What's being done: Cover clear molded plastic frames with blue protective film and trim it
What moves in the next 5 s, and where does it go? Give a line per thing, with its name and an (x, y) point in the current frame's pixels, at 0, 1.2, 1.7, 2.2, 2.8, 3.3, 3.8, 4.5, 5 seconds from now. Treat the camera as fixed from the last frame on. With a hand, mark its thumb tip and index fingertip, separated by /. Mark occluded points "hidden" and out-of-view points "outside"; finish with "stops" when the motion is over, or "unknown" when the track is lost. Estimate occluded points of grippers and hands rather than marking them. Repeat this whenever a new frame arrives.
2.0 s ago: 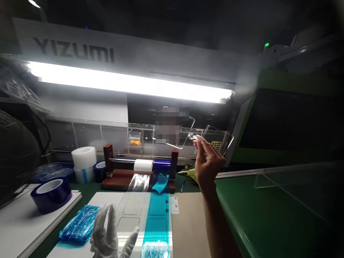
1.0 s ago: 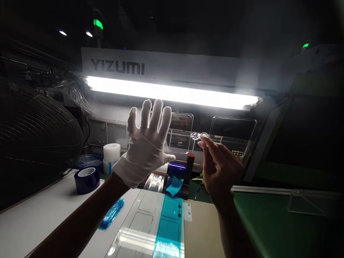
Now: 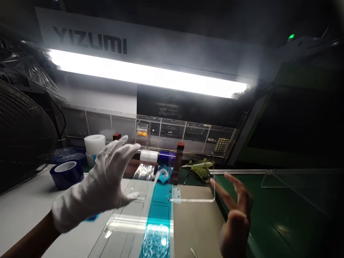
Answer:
clear molded plastic frame: (137, 176) outside (133, 239) (126, 247) (141, 243) (142, 249) (135, 239) (134, 237) (130, 244)
clear molded plastic frame: (195, 178) (178, 241) (160, 228) (155, 235) (164, 231) (169, 233) (168, 218) (183, 204) (183, 205)
curly clear plastic sprue: (163, 174) (154, 252) (162, 239) (153, 241) (159, 233) (162, 232) hidden hidden hidden
right hand: (239, 221)/(210, 183) outside/(191, 220) unknown

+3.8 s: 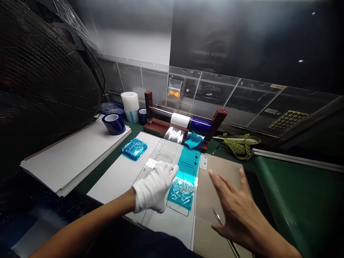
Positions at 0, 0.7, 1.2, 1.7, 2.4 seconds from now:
clear molded plastic frame: (169, 190) (167, 185) (163, 188) (179, 200) (188, 239)
clear molded plastic frame: (218, 199) (217, 180) (211, 176) stops
slim trimming knife: (225, 231) (225, 231) (225, 231) (228, 224) (220, 251)
left hand: (163, 206)/(177, 170) (173, 201)/(164, 165) (153, 201)/(169, 179) (183, 224)/(181, 176) outside/(195, 199)
right hand: (212, 220)/(212, 173) (211, 188)/(232, 170) (209, 181)/(218, 168) (222, 209)/(217, 212) outside

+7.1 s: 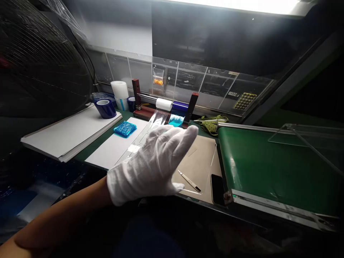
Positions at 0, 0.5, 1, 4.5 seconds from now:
clear molded plastic frame: (191, 163) (204, 172) (204, 187) hidden
left hand: (182, 176)/(196, 129) (186, 179)/(213, 134) (198, 220)/(196, 141) (143, 159)/(129, 138)

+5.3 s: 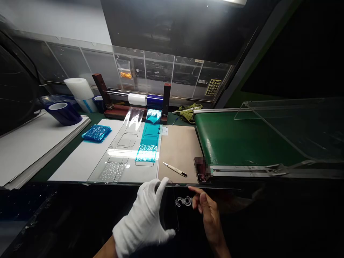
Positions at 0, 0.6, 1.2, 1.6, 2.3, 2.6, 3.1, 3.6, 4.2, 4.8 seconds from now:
clear molded plastic frame: (166, 209) (161, 217) (177, 216) (179, 217) (157, 212) (153, 214) (130, 228) (145, 242) (167, 253) (170, 247)
curly clear plastic sprue: (184, 201) (175, 205) (188, 203) (189, 204) hidden hidden hidden hidden hidden hidden
slim trimming knife: (175, 169) (175, 169) (175, 169) (175, 169) (175, 169) (175, 169) (175, 169) (175, 201) (185, 243) (184, 245)
left hand: (169, 226)/(166, 178) (170, 231)/(163, 184) (187, 231)/(174, 183) (187, 240)/(176, 183) (167, 225)/(163, 187) (131, 199)/(171, 196) (97, 220)/(150, 207) outside/(140, 200) outside/(173, 201) outside/(176, 195)
right hand: (201, 191)/(189, 188) (177, 200)/(176, 209) (186, 195)/(183, 204) (190, 193)/(183, 203) unknown

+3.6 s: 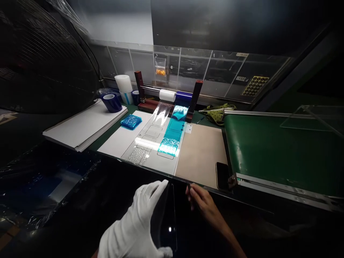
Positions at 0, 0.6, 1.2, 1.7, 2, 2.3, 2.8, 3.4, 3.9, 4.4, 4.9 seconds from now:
clear molded plastic frame: (164, 219) (180, 237) (184, 233) (174, 198) (169, 191) (178, 188) (198, 191) (200, 187) (164, 180) (157, 148) (145, 141)
slim trimming knife: (191, 197) (199, 239) (197, 240) (205, 172) (202, 160) (208, 162) stops
left hand: (165, 248)/(164, 182) outside/(194, 193) outside/(198, 189) (174, 213)/(173, 165) (170, 202)/(165, 157) (179, 201)/(181, 158) (179, 205)/(181, 155) (178, 196)/(188, 149) (143, 188)/(146, 142) (137, 175)/(120, 156) (133, 172)/(119, 159)
right hand: (191, 187)/(185, 192) outside/(197, 249) outside/(197, 249) (202, 169)/(201, 173) (193, 165)/(200, 153) (179, 217)/(190, 164) (208, 215)/(240, 170) (210, 211)/(242, 167) (171, 193)/(177, 150) (148, 153)/(157, 135) (146, 142)/(152, 130)

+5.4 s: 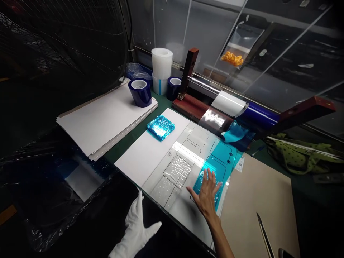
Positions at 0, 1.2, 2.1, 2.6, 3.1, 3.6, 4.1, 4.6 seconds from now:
film-covered clear plastic frame: (163, 191) (163, 191) (163, 191) (163, 192) (160, 193) (192, 160) (220, 151) (224, 161)
slim trimming knife: (265, 236) (181, 187) (197, 201) (182, 220) (180, 225) (232, 242) (255, 220) (249, 204)
left hand: (156, 217)/(141, 194) (148, 182)/(160, 177) (146, 188)/(158, 177) (152, 203)/(156, 191) (152, 191)/(158, 192) (203, 165)/(198, 164) (231, 155)/(224, 152) (224, 152)/(218, 146)
right hand: (190, 185)/(205, 170) (189, 194)/(180, 185) (205, 206)/(193, 196) (187, 227)/(183, 222) (183, 233)/(182, 232) (234, 247)/(227, 237) (258, 216)/(247, 211) (251, 201)/(241, 198)

